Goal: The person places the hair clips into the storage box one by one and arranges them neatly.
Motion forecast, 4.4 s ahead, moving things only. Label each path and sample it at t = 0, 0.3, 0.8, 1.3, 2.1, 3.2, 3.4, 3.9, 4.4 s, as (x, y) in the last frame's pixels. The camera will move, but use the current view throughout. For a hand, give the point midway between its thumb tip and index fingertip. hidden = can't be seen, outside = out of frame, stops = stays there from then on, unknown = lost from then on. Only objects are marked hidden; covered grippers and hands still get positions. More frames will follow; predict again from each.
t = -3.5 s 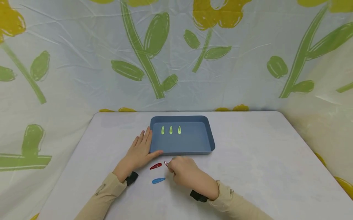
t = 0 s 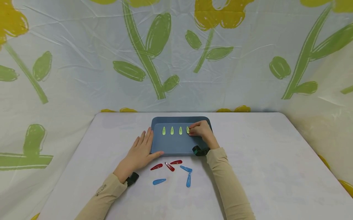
right hand: (190, 130) (191, 131) (190, 131) (190, 132) (191, 126) (184, 152) (185, 159) (187, 170) (188, 171)

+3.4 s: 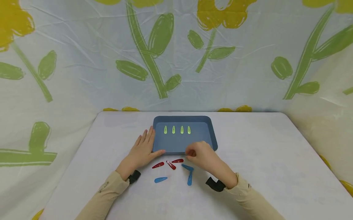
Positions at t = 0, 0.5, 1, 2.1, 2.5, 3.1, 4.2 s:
blue hair clip: (188, 167) (185, 166) (185, 167) hidden hidden (186, 144) (199, 115)
right hand: (187, 158) (188, 168) (190, 169) (191, 166) (191, 162) (190, 148) (200, 115)

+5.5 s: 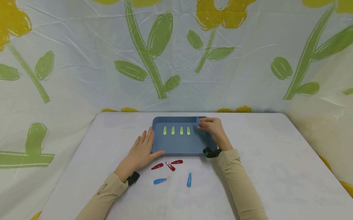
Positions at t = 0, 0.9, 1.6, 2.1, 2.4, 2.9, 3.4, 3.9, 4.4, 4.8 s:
blue hair clip: (197, 122) (197, 129) stops
right hand: (200, 122) (199, 128) (198, 130) (196, 130) (196, 131) (197, 132) (197, 132) (199, 132) (199, 132) (195, 144)

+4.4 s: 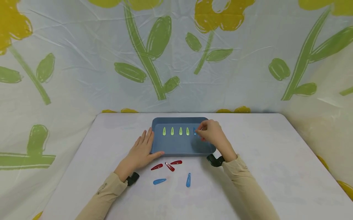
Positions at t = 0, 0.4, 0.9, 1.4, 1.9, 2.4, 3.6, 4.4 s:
blue hair clip: (188, 180) (188, 180) (188, 180) (188, 183) (187, 178) (188, 176) hidden (171, 141)
right hand: (198, 133) (194, 144) (189, 169) (189, 179) (191, 182) (194, 179) (183, 168) (174, 146)

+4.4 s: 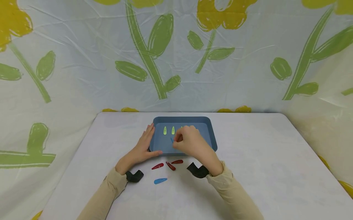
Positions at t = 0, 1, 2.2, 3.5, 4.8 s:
blue hair clip: (172, 140) (168, 121) (165, 140) (165, 141) hidden
right hand: (176, 146) (170, 121) (166, 139) (167, 143) (161, 153)

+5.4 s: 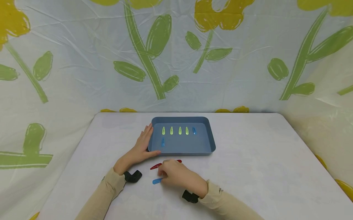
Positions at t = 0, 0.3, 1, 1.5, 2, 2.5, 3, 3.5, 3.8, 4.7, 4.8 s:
blue hair clip: (157, 181) (157, 182) (156, 183) (156, 177) (157, 168) (159, 159) (164, 140) (168, 128) (169, 126) (172, 135) (172, 137)
right hand: (163, 180) (161, 182) (162, 183) (159, 179) (161, 177) (158, 164) (162, 143) (165, 128) (167, 128) (171, 135) (171, 137)

